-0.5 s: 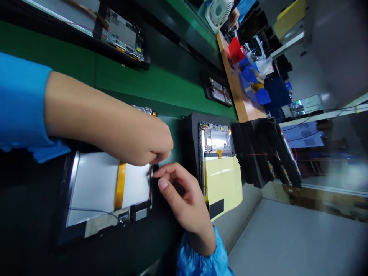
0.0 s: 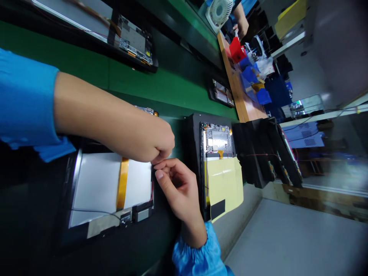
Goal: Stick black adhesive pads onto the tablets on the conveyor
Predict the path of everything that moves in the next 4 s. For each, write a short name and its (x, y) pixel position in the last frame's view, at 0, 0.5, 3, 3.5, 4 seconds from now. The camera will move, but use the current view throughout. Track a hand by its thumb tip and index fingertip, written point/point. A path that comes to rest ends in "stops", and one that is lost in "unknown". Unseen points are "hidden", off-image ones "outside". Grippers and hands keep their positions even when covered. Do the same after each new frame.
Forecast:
open tablet on black foam mat: (114, 178) (114, 178) outside outside outside
open tablet on black foam tray: (223, 93) (223, 93) (223, 93) (222, 100) (229, 85)
right hand: (155, 171)/(154, 170) (153, 168)/(150, 168) outside (236, 96)/(233, 101) (245, 85)/(237, 88)

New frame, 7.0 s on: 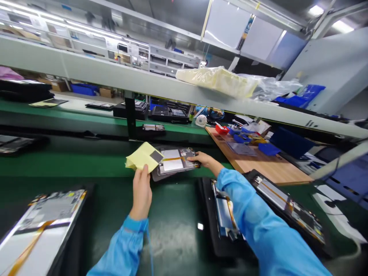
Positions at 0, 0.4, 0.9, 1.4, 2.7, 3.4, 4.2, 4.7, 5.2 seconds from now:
open tablet on thin black mat: (175, 160) (163, 212) (143, 230) stops
yellow backing sheet with black pads: hidden (114, 275) (120, 245) (127, 249) hidden (160, 210) (231, 188) (230, 194) (222, 240)
large black adhesive pad: hidden outside (143, 261) (146, 270) hidden (150, 260) (198, 195) (196, 212) outside
right hand: (185, 157)/(186, 158) (169, 188)/(170, 186) outside/(127, 264) (144, 265)/(136, 268) (155, 271)/outside outside/(208, 243) outside (252, 235)/(267, 216) (228, 216)/(253, 199)

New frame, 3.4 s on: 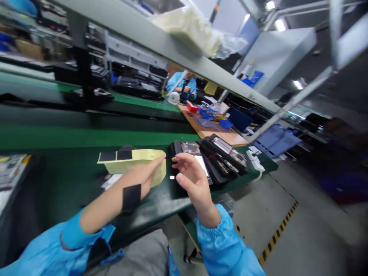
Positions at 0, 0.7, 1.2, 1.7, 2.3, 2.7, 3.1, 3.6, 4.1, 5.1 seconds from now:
open tablet on thin black mat: (112, 181) (112, 181) (112, 181) (112, 181) (130, 171) (137, 172) stops
yellow backing sheet with black pads: (137, 163) (198, 145) (197, 145) (189, 176) (194, 164) stops
large black adhesive pad: (131, 199) (172, 154) (171, 167) (169, 225) (88, 221) (89, 238) (88, 222) (98, 228) (109, 234) (107, 227)
small black adhesive strip: hidden hidden hidden hidden hidden hidden hidden (156, 174) (164, 172) (149, 178)
left hand: (156, 167)/(164, 158) (186, 143)/(183, 142) (185, 156)/(184, 155) (176, 195)/(183, 178) (106, 185)/(105, 173) (111, 197)/(113, 184) (113, 186)/(114, 184) (141, 204)/(147, 192) (130, 204)/(147, 198) (133, 193)/(140, 188)
right hand: (177, 175)/(178, 157) (251, 186)/(252, 175) (209, 160)/(219, 149) (195, 158)/(212, 144) (194, 158)/(203, 138) (155, 200)/(168, 175) (154, 200)/(169, 180) (141, 196)/(157, 177) (159, 193)/(165, 173) (145, 197)/(148, 176)

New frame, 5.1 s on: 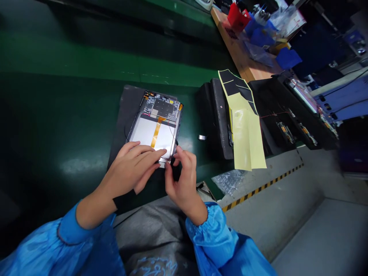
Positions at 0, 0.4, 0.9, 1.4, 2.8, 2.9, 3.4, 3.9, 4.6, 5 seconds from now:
large black adhesive pad: (125, 201) (123, 194) (132, 225) (127, 216) (139, 221) (136, 219) (127, 204) (144, 199) (151, 201) (142, 209)
small black adhesive strip: (177, 143) (176, 137) (177, 157) (183, 155) (171, 163) (171, 162) (172, 164) (173, 164) (170, 164) (168, 164)
left hand: (154, 159)/(163, 153) (155, 158)/(165, 147) (154, 177)/(162, 160) (151, 170)/(160, 167) (156, 179)/(166, 168) (154, 178)/(167, 169) (154, 169)/(167, 169) (168, 158)/(166, 168) (166, 160)/(165, 168) (158, 166)/(159, 167)
right hand: (171, 165)/(179, 144) (167, 165)/(177, 141) (180, 169)/(204, 154) (191, 167)/(210, 153) (189, 180)/(179, 163) (190, 180)/(178, 163) (190, 182)/(177, 163) (190, 182)/(172, 164) (167, 192)/(169, 161) (177, 178)/(169, 164)

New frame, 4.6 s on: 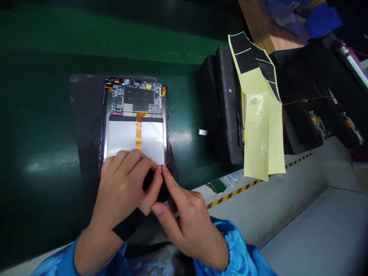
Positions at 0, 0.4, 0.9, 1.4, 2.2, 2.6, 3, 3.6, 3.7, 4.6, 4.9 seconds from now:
large black adhesive pad: (129, 224) (115, 236) (84, 227) (90, 239) (104, 187) (131, 134) (130, 158) (142, 146) (143, 148) (140, 141) (137, 132)
small black adhesive strip: hidden hidden hidden hidden hidden hidden hidden hidden hidden (186, 141) (173, 141)
left hand: (154, 164)/(153, 174) (144, 171)/(145, 174) (137, 171)/(153, 172) (136, 177)/(151, 170) (155, 150)/(174, 143) (175, 132)/(164, 133) (173, 131)/(174, 138) (167, 132)/(176, 133) (161, 126)/(177, 129) (170, 133)/(169, 138) (172, 127)/(165, 127)
right hand: (152, 209)/(158, 165) (168, 187)/(160, 167) (165, 195)/(158, 169) (172, 189)/(162, 168) (189, 165)/(178, 162) (173, 165)/(160, 157) (173, 171)/(160, 157) (136, 144)/(120, 139) (129, 135)/(114, 135) (189, 133)/(190, 136) (180, 141)/(177, 139)

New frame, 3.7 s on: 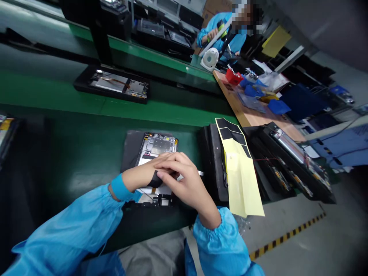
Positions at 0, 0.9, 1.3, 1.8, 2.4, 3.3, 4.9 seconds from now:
large black adhesive pad: (155, 180) (154, 174) (152, 167) (151, 168) (152, 168) (154, 168) hidden
small black adhesive strip: hidden (188, 178) (179, 177) (183, 175) (174, 168) hidden hidden
left hand: (171, 165)/(181, 168) (175, 171)/(174, 174) (177, 166)/(172, 166) (176, 163)/(170, 164) (176, 162)/(170, 163) (175, 162)/(170, 163) (134, 146)/(135, 134)
right hand: (158, 170)/(152, 170) (191, 174)/(190, 175) (184, 177)/(181, 176) (182, 184)/(184, 176) (179, 172)/(175, 170) (173, 167)/(178, 165) unknown

